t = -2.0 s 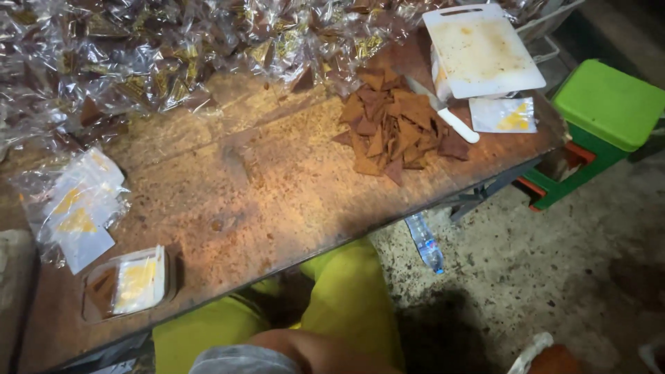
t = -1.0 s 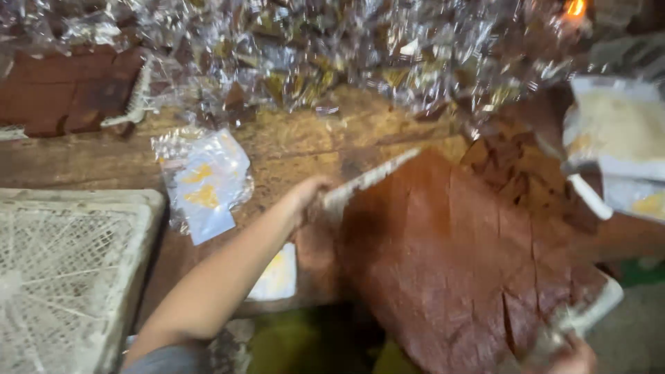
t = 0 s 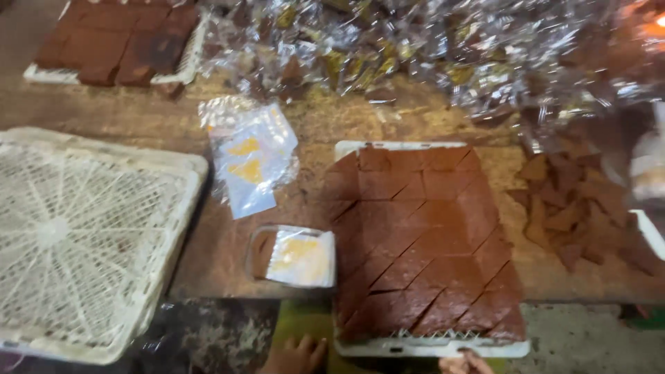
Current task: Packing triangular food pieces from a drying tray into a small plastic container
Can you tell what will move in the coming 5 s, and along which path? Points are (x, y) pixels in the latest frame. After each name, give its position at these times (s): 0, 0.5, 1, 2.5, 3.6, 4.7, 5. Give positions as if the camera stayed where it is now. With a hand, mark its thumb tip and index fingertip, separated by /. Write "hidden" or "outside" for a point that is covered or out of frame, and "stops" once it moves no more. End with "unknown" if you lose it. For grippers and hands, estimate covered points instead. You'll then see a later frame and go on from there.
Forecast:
white tray of sliced brown cake: (426, 247) (420, 242) (410, 232) stops
small clear plastic container of wrappers: (292, 257) (292, 257) (292, 257) (282, 250) stops
triangular brown cake piece: hidden hidden hidden (374, 251) (367, 249) (350, 262) (356, 241)
clear plastic wrapper with yellow print: hidden hidden hidden hidden hidden (316, 266) (359, 244)
left hand: (315, 352)/(328, 333) (304, 313)/(304, 307) (293, 353)/(290, 352) (287, 271)/(273, 257) (308, 259)/(309, 252) (310, 275)/(326, 258) (357, 290)/(372, 274)

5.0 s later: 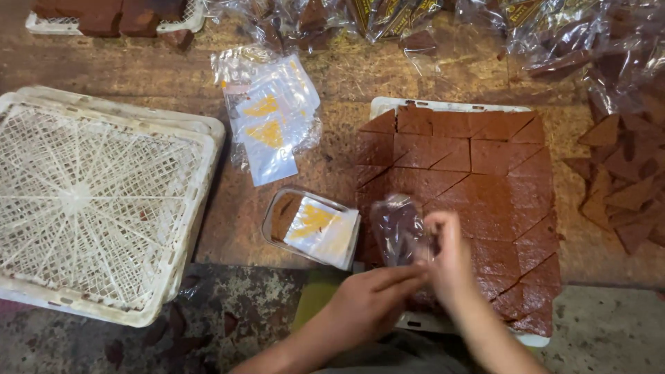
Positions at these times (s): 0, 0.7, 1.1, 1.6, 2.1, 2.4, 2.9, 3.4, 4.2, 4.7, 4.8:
triangular brown cake piece: hidden (395, 226) (410, 209) (365, 224) hidden hidden hidden hidden hidden hidden hidden
triangular brown cake piece: hidden hidden hidden hidden (401, 206) (420, 205) (401, 284) (413, 258) (406, 246) hidden hidden
triangular brown cake piece: hidden hidden hidden hidden hidden hidden hidden hidden hidden (406, 233) (390, 239)
clear plastic wrapper with yellow print: hidden hidden hidden hidden hidden hidden (369, 258) (368, 240) (404, 242) hidden hidden
left hand: (397, 285)/(416, 269) (344, 267)/(334, 259) (349, 257)/(356, 243) (359, 241)/(367, 208) (352, 256)/(350, 248) (349, 239)/(345, 233) (365, 268)/(369, 248) (336, 230)/(326, 232) (381, 269)/(388, 252) (341, 246)/(353, 233) (351, 250)/(366, 224)
right hand: (419, 245)/(419, 223) (387, 243)/(389, 219) (424, 207)/(439, 203) (388, 259)/(372, 225) (412, 218)/(420, 166) (408, 227)/(423, 187) (407, 296)/(393, 234) (429, 258)/(423, 233) (439, 245)/(414, 216) (418, 251)/(422, 236) (408, 256)/(399, 236)

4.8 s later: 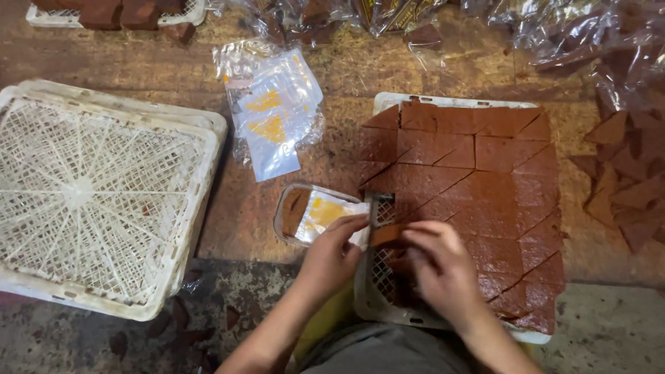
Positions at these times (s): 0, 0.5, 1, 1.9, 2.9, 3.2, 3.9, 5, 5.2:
triangular brown cake piece: (393, 236) (435, 141) (492, 74) hidden hidden hidden hidden hidden hidden
triangular brown cake piece: hidden (412, 267) (403, 258) hidden hidden hidden hidden hidden hidden
triangular brown cake piece: hidden hidden hidden (430, 223) (424, 79) hidden hidden hidden hidden
triangular brown cake piece: hidden hidden hidden hidden (412, 208) (424, 200) hidden hidden hidden
triangular brown cake piece: hidden hidden hidden hidden hidden hidden hidden (476, 230) (462, 218)
clear plastic wrapper with yellow print: (359, 231) (448, 168) (496, 72) hidden hidden hidden hidden hidden hidden
clear plastic wrapper with yellow print: hidden hidden hidden (338, 224) (422, 100) hidden hidden hidden hidden
left hand: (354, 247)/(369, 221) (360, 257)/(360, 232) (353, 250)/(368, 223) (345, 245)/(349, 235) (363, 251)/(363, 236) (351, 242)/(349, 243) (403, 276)/(419, 252) (337, 243)/(347, 223) (348, 251)/(361, 217)
right hand: (411, 253)/(403, 234) (463, 221)/(462, 193) (412, 273)/(401, 247) (438, 236)/(441, 222) (420, 225)/(418, 216) (416, 228)/(424, 215) (412, 254)/(386, 232) (479, 239)/(475, 219) (459, 239)/(468, 220)

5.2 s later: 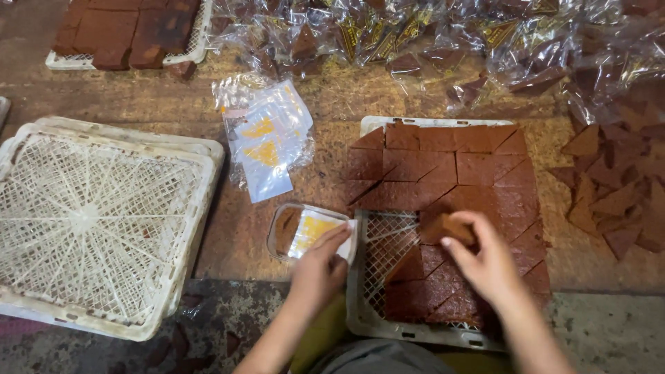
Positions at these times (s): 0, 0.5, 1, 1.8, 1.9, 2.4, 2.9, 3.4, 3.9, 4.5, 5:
triangular brown cake piece: (447, 229) (408, 212) hidden hidden hidden hidden hidden hidden hidden hidden hidden
triangular brown cake piece: (406, 266) (406, 266) (421, 257) (363, 240) hidden hidden hidden hidden hidden hidden hidden
triangular brown cake piece: hidden hidden hidden hidden hidden (398, 290) (463, 229) (456, 234) (396, 247) (381, 236) (371, 159)
clear plastic wrapper with yellow print: (332, 235) (415, 222) hidden hidden hidden hidden hidden hidden hidden hidden hidden
clear plastic wrapper with yellow print: hidden hidden (326, 232) (377, 234) hidden hidden hidden hidden hidden hidden hidden
left hand: (339, 264)/(350, 231) (367, 274)/(376, 251) (339, 252)/(342, 247) (387, 281)/(401, 256) (397, 284)/(413, 265) (345, 256)/(343, 245) (347, 266)/(344, 254) (343, 252)/(349, 240) (344, 253)/(358, 244) (367, 268)/(367, 250) (338, 247)/(337, 246)
right hand: (445, 249)/(452, 230) (434, 253)/(419, 217) (413, 271)/(425, 237) (388, 274)/(378, 251) (404, 268)/(382, 250) (401, 312)/(394, 269) (469, 241)/(481, 225) (466, 245)/(469, 225) (421, 276)/(408, 252) (394, 263)/(401, 238) (409, 275)/(409, 245)

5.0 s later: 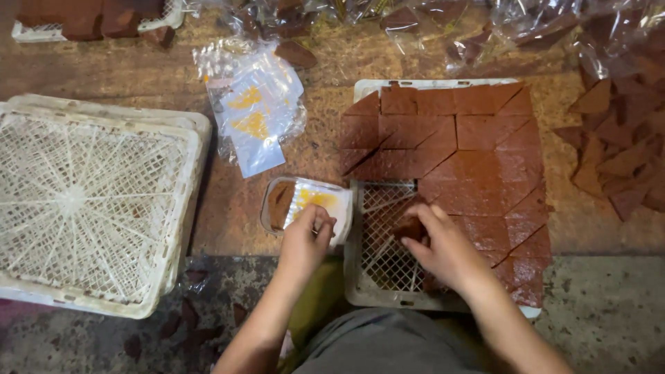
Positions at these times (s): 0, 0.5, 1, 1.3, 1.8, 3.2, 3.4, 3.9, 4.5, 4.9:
triangular brown cake piece: (361, 126) (347, 36) stops
triangular brown cake piece: (409, 223) (402, 223) (359, 224) hidden hidden hidden hidden hidden hidden hidden
triangular brown cake piece: hidden hidden hidden hidden (429, 196) (455, 203) (412, 211) (365, 228) hidden hidden
left hand: (333, 223)/(331, 222) (337, 215)/(328, 208) (348, 240)/(361, 199) (390, 272)/(409, 247) (335, 232)/(337, 229) (333, 223)/(329, 219) (344, 215)/(339, 212) (356, 240)/(372, 202) (331, 244)/(327, 240) (330, 242)/(334, 238)
right hand: (405, 249)/(405, 219) (405, 236)/(406, 209) (389, 252)/(367, 217) (391, 243)/(370, 227) (415, 219)/(422, 201) (441, 214)/(451, 185) (422, 226)/(419, 197) (399, 261)/(371, 228) (432, 265)/(408, 243) (460, 276)/(459, 242)

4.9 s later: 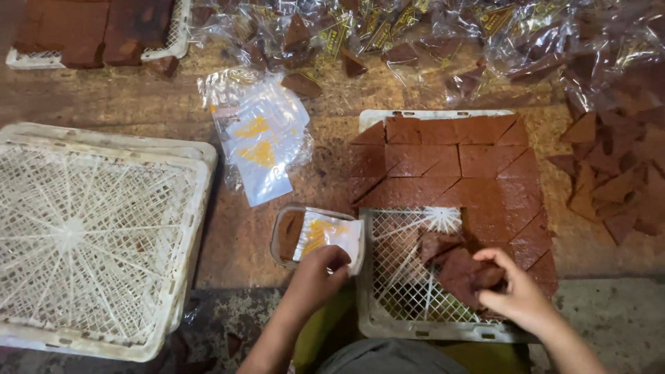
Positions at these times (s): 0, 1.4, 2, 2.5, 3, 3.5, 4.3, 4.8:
triangular brown cake piece: (482, 274) (447, 262) (409, 183) hidden hidden hidden hidden hidden
triangular brown cake piece: hidden hidden (437, 255) (433, 244) (416, 236) hidden hidden hidden
triangular brown cake piece: hidden (428, 306) (428, 306) (428, 306) (428, 306) (428, 306) (388, 244) hidden
clear plastic wrapper with yellow print: (332, 239) (337, 236) (414, 194) hidden hidden hidden hidden hidden
left hand: (344, 267)/(347, 263) (334, 250)/(335, 220) (360, 263)/(362, 245) (356, 259)/(353, 253) (354, 271)/(366, 236) (407, 270)/(416, 249) (366, 264)/(379, 225) (424, 294)/(440, 266)
right hand: (473, 298)/(470, 264) (465, 280)/(447, 258) (448, 249)/(433, 212) (440, 268)/(423, 231) (422, 234)/(430, 215) (433, 259)/(414, 237) (421, 273)/(397, 237) (430, 268)/(406, 242)

